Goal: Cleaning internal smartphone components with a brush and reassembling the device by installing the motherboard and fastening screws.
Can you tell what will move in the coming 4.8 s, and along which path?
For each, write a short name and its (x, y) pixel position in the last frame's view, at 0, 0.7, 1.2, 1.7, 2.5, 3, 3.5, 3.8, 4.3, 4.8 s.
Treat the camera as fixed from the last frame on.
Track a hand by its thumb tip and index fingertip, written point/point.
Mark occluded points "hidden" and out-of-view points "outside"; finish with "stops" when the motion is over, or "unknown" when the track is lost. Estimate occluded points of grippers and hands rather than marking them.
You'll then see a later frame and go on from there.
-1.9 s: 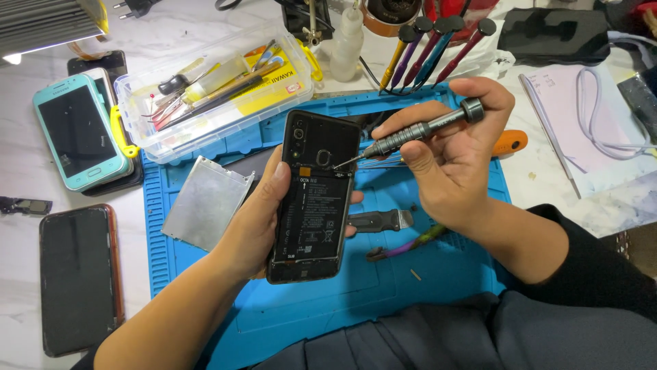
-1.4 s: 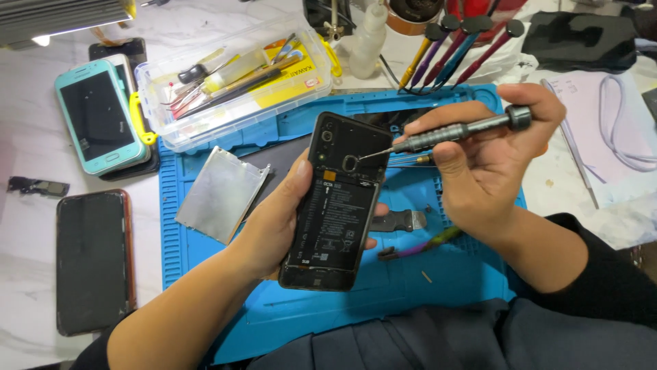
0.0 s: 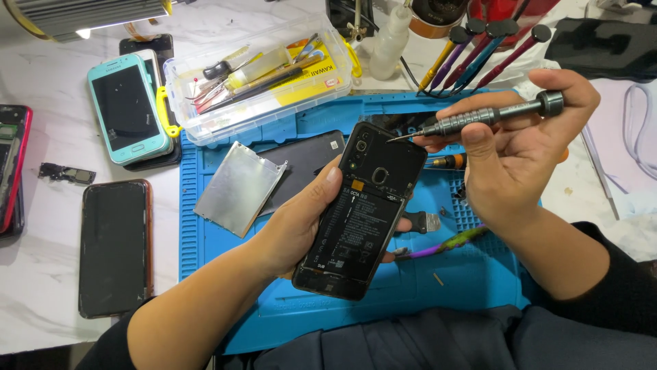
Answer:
black smartphone with exposed battery: (359, 210) (358, 210) (357, 209) (357, 210) (355, 215) (349, 212) (352, 217) (357, 225) (349, 215) (353, 213)
grey metal precision screwdriver: (477, 118) (475, 119) (479, 123) (467, 160) (468, 158) (456, 165) (462, 159) (459, 170) (457, 159) (461, 158)
left hand: (339, 170)/(388, 165) (339, 171)/(386, 167) (340, 177)/(375, 157) (349, 180)/(379, 160) (358, 190)/(379, 166) (352, 185)/(373, 158) (358, 190)/(376, 164) (363, 195)/(386, 177) (355, 190)/(377, 172) (359, 190)/(379, 169)
right hand: (475, 121)/(526, 92) (473, 122)/(522, 87) (465, 132)/(524, 101) (449, 168)/(505, 154) (423, 173)/(499, 153) (439, 155)/(483, 170) (419, 181)/(495, 160) (456, 166)/(489, 177) (428, 173)/(491, 158) (426, 169)/(496, 155)

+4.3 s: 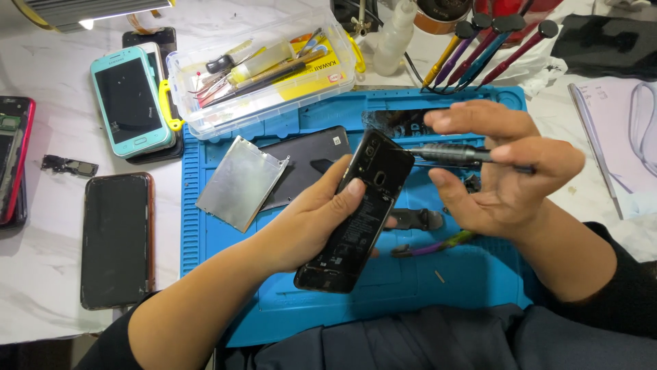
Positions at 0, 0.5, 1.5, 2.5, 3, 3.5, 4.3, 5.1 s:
black smartphone with exposed battery: (355, 211) (359, 209) (235, 112) (262, 122) (341, 181) (349, 206) stops
grey metal precision screwdriver: (467, 155) (471, 154) (379, 179) (392, 165) (458, 118) (443, 131) (443, 140) (444, 147)
left hand: (362, 185)/(383, 168) (366, 185)/(385, 165) (234, 110)/(192, 66) (270, 123)/(249, 82) (346, 172)/(355, 133) (358, 176)/(368, 150) (360, 170)/(364, 175) (360, 168)/(359, 175)
right hand: (436, 169)/(502, 154) (434, 165)/(508, 152) (367, 195)/(389, 180) (375, 177)/(409, 154) (447, 125)/(496, 100) (430, 140)/(473, 115) (428, 151)/(475, 121) (421, 158)/(476, 129)

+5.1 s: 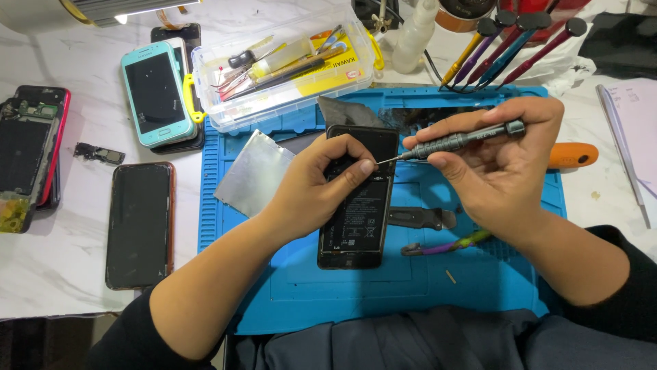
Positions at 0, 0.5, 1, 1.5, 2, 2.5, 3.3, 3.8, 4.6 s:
black smartphone with exposed battery: (358, 197) (358, 199) (362, 204) (363, 209) (365, 217) stops
grey metal precision screwdriver: (454, 142) (458, 152) (452, 157) (465, 141) (445, 163) (452, 158) (433, 166) (436, 169) (452, 168)
left hand: (370, 162)/(369, 170) (374, 170)/(375, 172) (375, 178)/(377, 177) (379, 185)/(384, 186) (383, 193)/(388, 193) (383, 194)/(387, 194) (380, 190)/(385, 188) stops
right hand: (431, 153)/(486, 125) (430, 163)/(491, 148) (428, 165)/(480, 152) (440, 156)/(496, 130) (417, 178)/(455, 162) (415, 184)/(469, 149) (421, 175)/(445, 177) (412, 175)/(455, 178) (422, 178)/(465, 168)

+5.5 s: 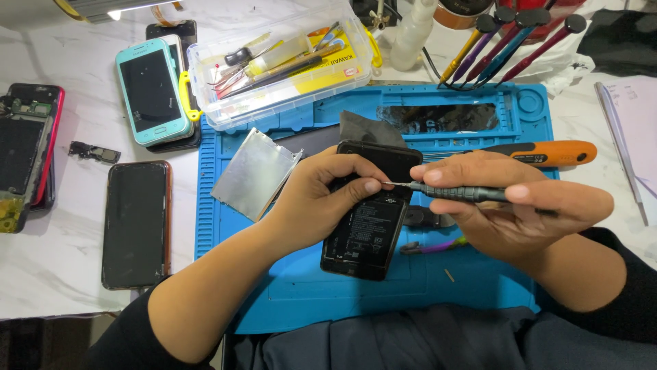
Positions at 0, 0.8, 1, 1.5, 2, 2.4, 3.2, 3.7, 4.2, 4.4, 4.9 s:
black smartphone with exposed battery: (371, 210) (360, 205) (357, 206) (358, 206) (357, 205) (356, 204) (359, 201) (363, 201) (355, 198) (360, 198) (360, 202)
grey metal precision screwdriver: (469, 193) (464, 187) (447, 179) (448, 171) (445, 175) (438, 177) (440, 172) (456, 159) (435, 162) (436, 156) (428, 160)
left hand: (379, 180)/(386, 185) (363, 173)/(382, 150) (358, 174)/(378, 147) (359, 176)/(380, 147) (356, 173)/(376, 145) (355, 171)/(375, 145) (360, 163)/(376, 139) (363, 166)/(376, 138) (352, 162)/(365, 129) (351, 174)/(365, 121) (351, 179)/(364, 119)
right hand: (429, 209)/(503, 184) (426, 203)/(492, 181) (418, 200)/(454, 159) (411, 192)/(449, 145) (409, 198)/(447, 155) (408, 199)/(448, 165) (405, 194)/(452, 170) (423, 177)/(457, 149) (410, 181)/(455, 159) (418, 172)/(447, 143) (414, 179)/(438, 155)

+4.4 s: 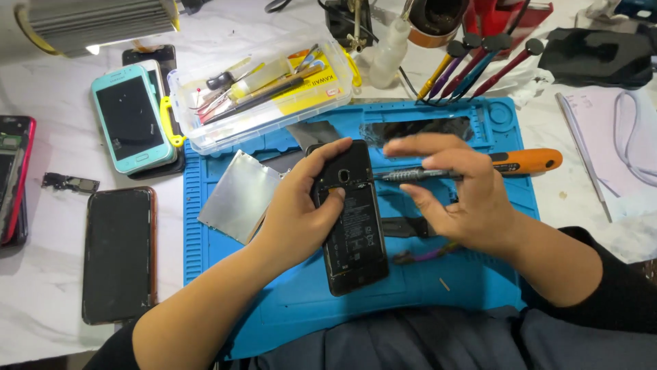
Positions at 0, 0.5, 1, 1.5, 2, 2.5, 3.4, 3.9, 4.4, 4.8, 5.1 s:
black smartphone with exposed battery: (348, 216) (349, 220) (351, 218) (354, 217) (368, 229) (367, 235) (343, 198) (258, 151) (270, 162) (258, 150) (247, 143)
grey metal precision screwdriver: (418, 174) (410, 178) (424, 190) (436, 184) (446, 188) (434, 191) (464, 141) (399, 192) (361, 211) (365, 208) (373, 191)
left hand: (338, 193)/(349, 141) (338, 198)/(347, 140) (348, 197)/(311, 110) (350, 201)/(321, 117) (361, 215)/(341, 129) (363, 216)/(349, 133) (336, 176)/(308, 104) (233, 133)/(242, 116) (240, 135)/(247, 111) (212, 132)/(228, 112) (202, 135)/(173, 78)
right hand: (402, 188)/(427, 162) (399, 195)/(420, 174) (402, 210)/(446, 195) (406, 204)/(459, 183) (409, 220)/(457, 171) (410, 223)/(449, 181) (437, 158)/(491, 122) (387, 204)/(420, 206) (366, 222)/(368, 216) (365, 215)/(368, 213) (372, 201)/(384, 186)

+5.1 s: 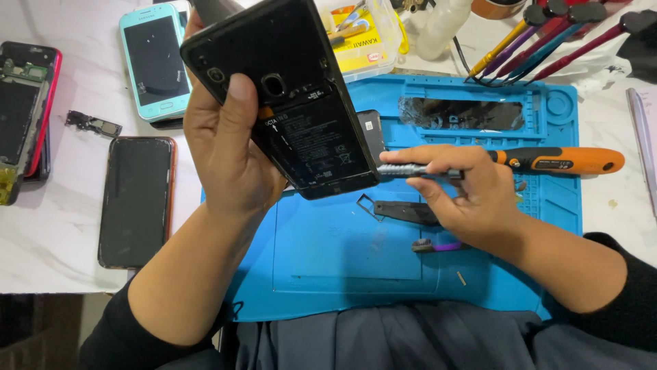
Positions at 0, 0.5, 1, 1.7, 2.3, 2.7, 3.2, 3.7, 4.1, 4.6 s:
black smartphone with exposed battery: (284, 100) (365, 164) (376, 195) (392, 203) (389, 205) (386, 205) (388, 205) (388, 205) (388, 205) (380, 202)
grey metal precision screwdriver: (414, 171) (436, 149) (539, 97) (511, 132) (494, 141) (496, 148) (501, 143) (497, 143) (499, 142) (493, 178)
left hand: (239, 82)/(211, 14) (342, 182)/(357, 153) (365, 134)/(376, 129) (401, 161)/(405, 145) (404, 163)/(401, 167) (404, 166)/(400, 170) (403, 167)/(403, 165) (403, 166)/(402, 164) (403, 166)/(402, 167) (387, 152)/(392, 153)
right hand: (409, 182)/(428, 167) (435, 158)/(456, 145) (546, 103)/(588, 87) (517, 134)/(560, 105) (495, 146)/(534, 121) (470, 164)/(536, 128) (482, 157)/(546, 120) (479, 153)/(537, 115) (477, 156)/(542, 117) (463, 191)/(547, 170)

